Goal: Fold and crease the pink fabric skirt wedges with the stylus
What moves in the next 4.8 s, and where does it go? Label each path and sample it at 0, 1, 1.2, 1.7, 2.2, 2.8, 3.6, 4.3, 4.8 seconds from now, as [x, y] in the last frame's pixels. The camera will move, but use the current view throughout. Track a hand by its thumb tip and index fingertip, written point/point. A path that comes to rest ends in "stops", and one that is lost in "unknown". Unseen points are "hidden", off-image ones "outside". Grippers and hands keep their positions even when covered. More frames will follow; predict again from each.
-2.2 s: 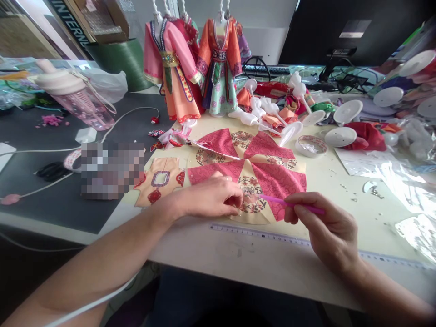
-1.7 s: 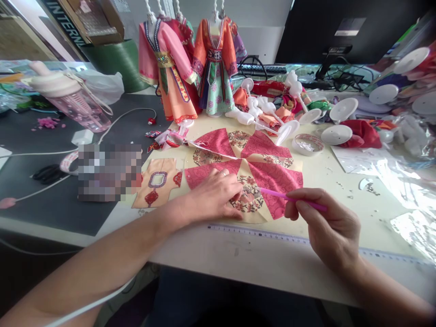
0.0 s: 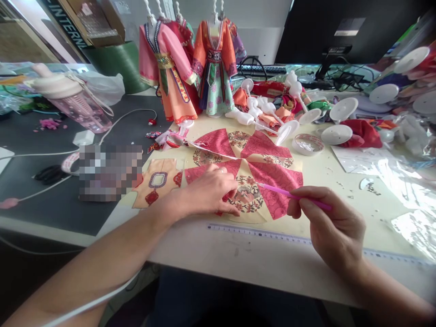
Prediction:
pink stylus pen: [294, 196] [247, 209] [278, 183] [272, 192] [287, 174] [270, 176] [288, 174] [372, 177] [380, 178]
left hand: [243, 216]/[226, 199] [226, 185]/[220, 186] [225, 183]/[221, 183] [206, 165]/[213, 165] [214, 175]/[218, 165] [240, 207]/[245, 175] [246, 201]/[249, 170] [244, 192]/[247, 167] [241, 188]/[246, 167]
right hand: [303, 200]/[294, 195] [264, 236]/[248, 229] [280, 212]/[268, 204] [275, 219]/[264, 211] [279, 196]/[274, 189] [265, 205]/[258, 188] [290, 198]/[273, 190] [362, 189]/[347, 183] [367, 189]/[355, 183]

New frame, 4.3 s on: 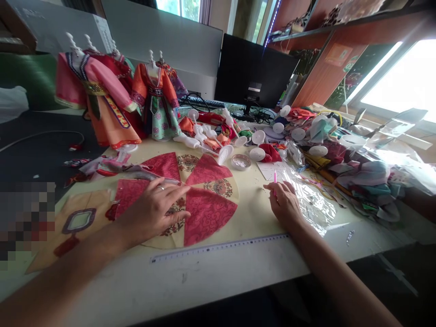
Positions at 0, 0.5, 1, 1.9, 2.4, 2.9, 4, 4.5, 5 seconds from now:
pink stylus pen: [275, 183] [278, 183] [259, 185] [253, 200] [251, 202] [251, 201] [252, 200] [258, 202] [211, 222]
left hand: [189, 213]/[192, 188] [187, 210]/[190, 189] [194, 204]/[201, 202] [192, 207]/[196, 205] [192, 207]/[195, 205] [191, 206]/[195, 205] [186, 199]/[188, 197] [173, 200]/[178, 202] [173, 218]/[174, 222]
right hand: [272, 192]/[264, 189] [274, 191]/[268, 188] [254, 195]/[252, 188] [255, 201]/[249, 200] [252, 201]/[248, 205] [253, 201]/[248, 203] [254, 200]/[249, 203] [262, 202]/[255, 202] [218, 218]/[208, 224]

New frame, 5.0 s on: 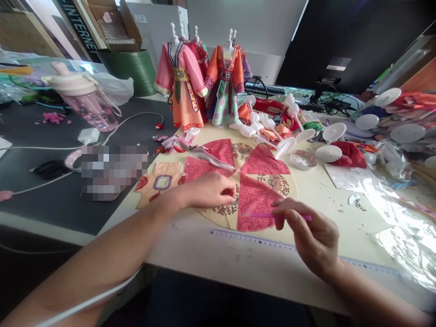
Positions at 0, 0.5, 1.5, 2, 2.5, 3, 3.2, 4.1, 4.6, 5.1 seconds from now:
pink stylus pen: [279, 216] [268, 222] [265, 222] [264, 222] [265, 222] [265, 222] [264, 221] [271, 218] [293, 205] [299, 202]
left hand: [232, 200]/[231, 203] [229, 209]/[228, 211] [229, 212]/[228, 213] [228, 212]/[228, 214] [229, 213]/[227, 214] [233, 215]/[228, 215] [233, 216]/[228, 215] [238, 220]/[231, 213] [241, 220]/[230, 214] [242, 221]/[229, 214]
right hand: [288, 215]/[277, 218] [274, 220]/[264, 223] [269, 220]/[263, 225] [268, 220]/[262, 226] [268, 220]/[262, 226] [268, 220]/[261, 224] [268, 219]/[262, 225] [275, 215]/[267, 218] [302, 203]/[290, 205] [312, 197]/[299, 199]

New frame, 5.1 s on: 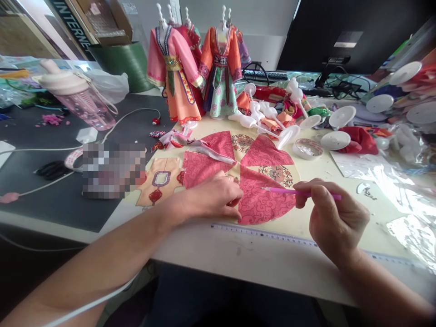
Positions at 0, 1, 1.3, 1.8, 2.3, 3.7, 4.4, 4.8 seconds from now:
pink stylus pen: [302, 193] [322, 181] [324, 181] [305, 174] [275, 185] [285, 175] outside [427, 208]
left hand: [242, 215]/[229, 208] [244, 211]/[227, 204] [243, 219]/[227, 207] [225, 171]/[217, 171] [213, 166]/[216, 148] [236, 175]/[238, 157] [242, 177]/[242, 171] [240, 176]/[244, 171]
right hand: [316, 187]/[301, 190] [330, 174]/[314, 178] [330, 174]/[315, 178] [300, 182]/[291, 170] [278, 198]/[267, 189] [283, 191]/[271, 180] outside [433, 189]/outside

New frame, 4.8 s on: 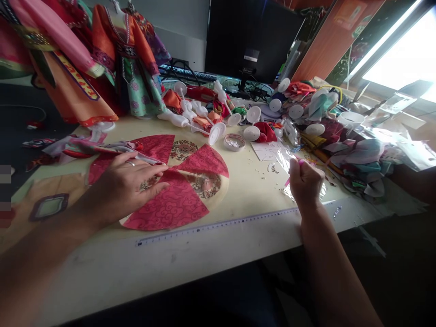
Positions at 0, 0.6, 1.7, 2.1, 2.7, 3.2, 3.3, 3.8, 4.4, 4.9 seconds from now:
pink stylus pen: [294, 174] [288, 173] [177, 191] [173, 201] [170, 205] stops
round pink and cream patchwork fabric skirt: [163, 177] [163, 177] [155, 180] [155, 179] [158, 179] stops
left hand: [164, 181]/[171, 173] [163, 182]/[169, 174] [127, 201]/[138, 203] [132, 205]/[130, 213] [133, 210]/[131, 221] [133, 212]/[130, 222] [135, 212]/[131, 223] [140, 213]/[131, 222] [146, 215]/[133, 220] [145, 215]/[133, 220]
right hand: [294, 161]/[298, 179] [287, 162]/[296, 179] [174, 180]/[175, 192] [167, 198]/[174, 201] [165, 201]/[175, 205] [164, 199]/[175, 205] stops

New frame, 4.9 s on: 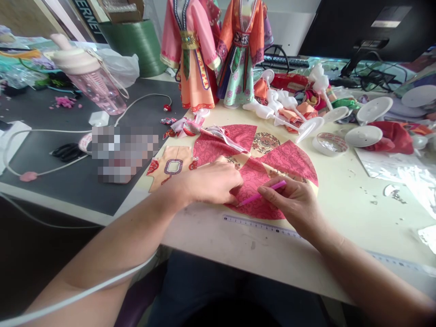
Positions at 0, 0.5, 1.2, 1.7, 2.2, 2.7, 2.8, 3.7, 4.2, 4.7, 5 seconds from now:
pink stylus pen: [261, 193] [269, 191] [294, 177] [294, 177] [268, 198] [249, 207] [246, 209] [258, 210] [288, 187] [288, 187] [295, 181]
left hand: [234, 194]/[226, 195] [235, 195]/[225, 197] [236, 200]/[226, 198] [241, 205]/[229, 197] [235, 186]/[232, 193] [228, 192]/[222, 195] [228, 193]/[222, 196] [226, 192]/[221, 194] [238, 207]/[224, 197] [239, 202]/[224, 197] [240, 180]/[228, 185]
right hand: [258, 187]/[264, 198] [267, 183]/[271, 194] [294, 173]/[290, 176] [296, 172]/[291, 174] [267, 213]/[251, 206] [254, 221]/[238, 217] [252, 224]/[239, 223] [260, 221]/[243, 218] [278, 199]/[265, 191] [277, 198]/[266, 192] [282, 193]/[273, 185]

